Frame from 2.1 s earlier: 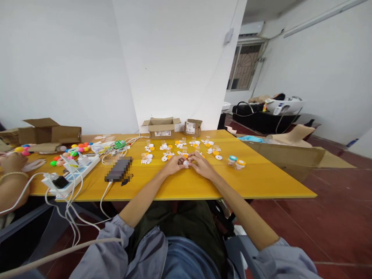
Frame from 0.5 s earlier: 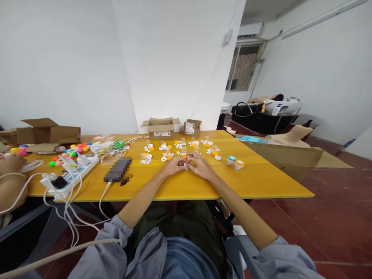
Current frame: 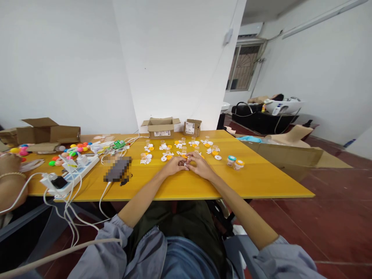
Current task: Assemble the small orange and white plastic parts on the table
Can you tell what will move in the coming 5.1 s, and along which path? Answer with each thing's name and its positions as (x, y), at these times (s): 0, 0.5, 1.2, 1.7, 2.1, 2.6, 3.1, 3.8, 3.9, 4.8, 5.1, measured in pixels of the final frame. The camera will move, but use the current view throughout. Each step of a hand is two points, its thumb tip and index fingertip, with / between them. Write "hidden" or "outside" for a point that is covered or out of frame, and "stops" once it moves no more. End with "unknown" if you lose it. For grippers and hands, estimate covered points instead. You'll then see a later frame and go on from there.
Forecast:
right hand: (184, 165)/(186, 166) (185, 164)/(185, 165) (188, 159)/(189, 161) (197, 159)/(197, 161) (202, 160)/(201, 162) (196, 156)/(196, 159) (186, 164)/(185, 165) stops

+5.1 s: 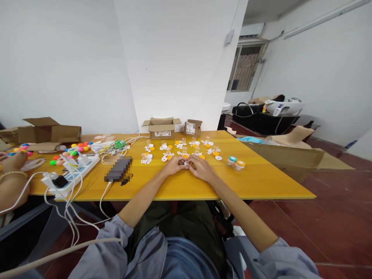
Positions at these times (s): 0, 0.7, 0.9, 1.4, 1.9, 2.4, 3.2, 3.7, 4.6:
right hand: (187, 165)/(185, 166) (187, 165)/(185, 165) (187, 164)/(185, 166) (187, 166)/(186, 166) (187, 166)/(187, 167) (188, 166)/(187, 167) (195, 157)/(193, 158) (200, 158)/(198, 161) (199, 161)/(197, 164)

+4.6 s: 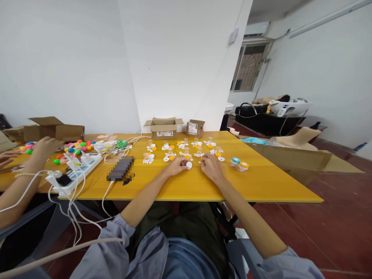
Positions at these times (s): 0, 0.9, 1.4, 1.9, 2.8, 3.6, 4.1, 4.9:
white plastic disc: (189, 164) (189, 163) (189, 162) (189, 162) (200, 173) (197, 170) hidden hidden
right hand: (201, 162)/(199, 165) (200, 159)/(196, 159) (188, 166)/(186, 162) (190, 163)/(190, 166) (198, 158)/(197, 159) (196, 170)/(197, 170) (201, 162)/(199, 162) (197, 168)/(196, 166)

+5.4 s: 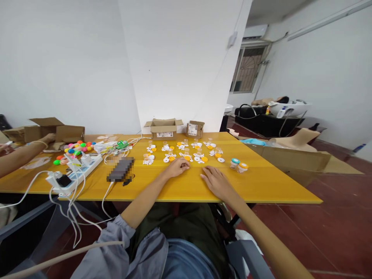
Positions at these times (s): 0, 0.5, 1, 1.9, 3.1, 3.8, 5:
orange-capped plastic toy: (242, 167) (242, 167) (242, 167) (190, 166) (191, 165) (190, 166) (188, 167)
left hand: (188, 168)/(189, 169) (188, 168)/(189, 170) (187, 167)/(189, 169) (194, 169)/(191, 169) (191, 162)/(188, 167) (193, 171)/(190, 170) (195, 173)/(190, 172)
right hand: (201, 174)/(199, 170) (223, 166)/(221, 157) (236, 167)/(238, 165) (187, 171)/(189, 155) (188, 167)/(190, 164) (189, 165)/(188, 161) (190, 165)/(191, 165)

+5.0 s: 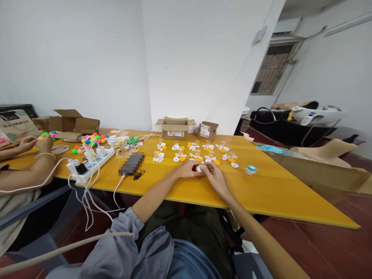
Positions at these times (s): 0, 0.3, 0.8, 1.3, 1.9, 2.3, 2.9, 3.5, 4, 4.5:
teal-capped plastic toy: (251, 170) (251, 170) (251, 170) (251, 170) (251, 170) (251, 170) (251, 170) (256, 168) (258, 185) (247, 177)
clear plastic cup: (203, 167) (203, 168) (204, 167) (204, 166) (208, 166) (238, 170) (241, 170) (245, 170) stops
right hand: (200, 166)/(201, 166) (200, 168)/(200, 164) (202, 168)/(201, 164) (200, 168)/(201, 164) (204, 168)/(202, 163) (229, 172)/(232, 168) (240, 174)/(243, 169) (246, 165)/(251, 169) (248, 182)/(251, 185) (240, 175)/(241, 174)

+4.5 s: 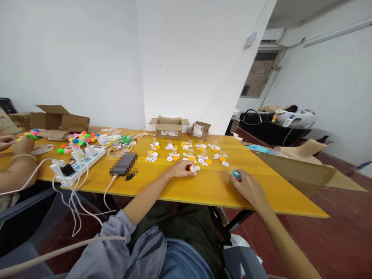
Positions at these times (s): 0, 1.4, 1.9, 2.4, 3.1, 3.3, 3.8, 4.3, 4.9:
orange-capped plastic toy: (193, 168) (191, 168) (190, 167) (182, 168) stops
teal-capped plastic toy: (236, 176) (254, 178) stops
small white plastic insert: (197, 168) (195, 167) (196, 165) (192, 164) (183, 162) (182, 161) (182, 159) stops
left hand: (196, 176)/(192, 173) (194, 173)/(193, 171) (193, 173)/(193, 170) (185, 173)/(185, 170) (188, 163)/(183, 164) (186, 162)/(182, 163) (184, 160)/(181, 160) stops
right hand: (230, 174)/(231, 172) (191, 168)/(190, 170) (192, 165)/(191, 165) (187, 165)/(188, 165) (179, 165)/(183, 165) (178, 164)/(181, 167) (178, 161)/(182, 168) stops

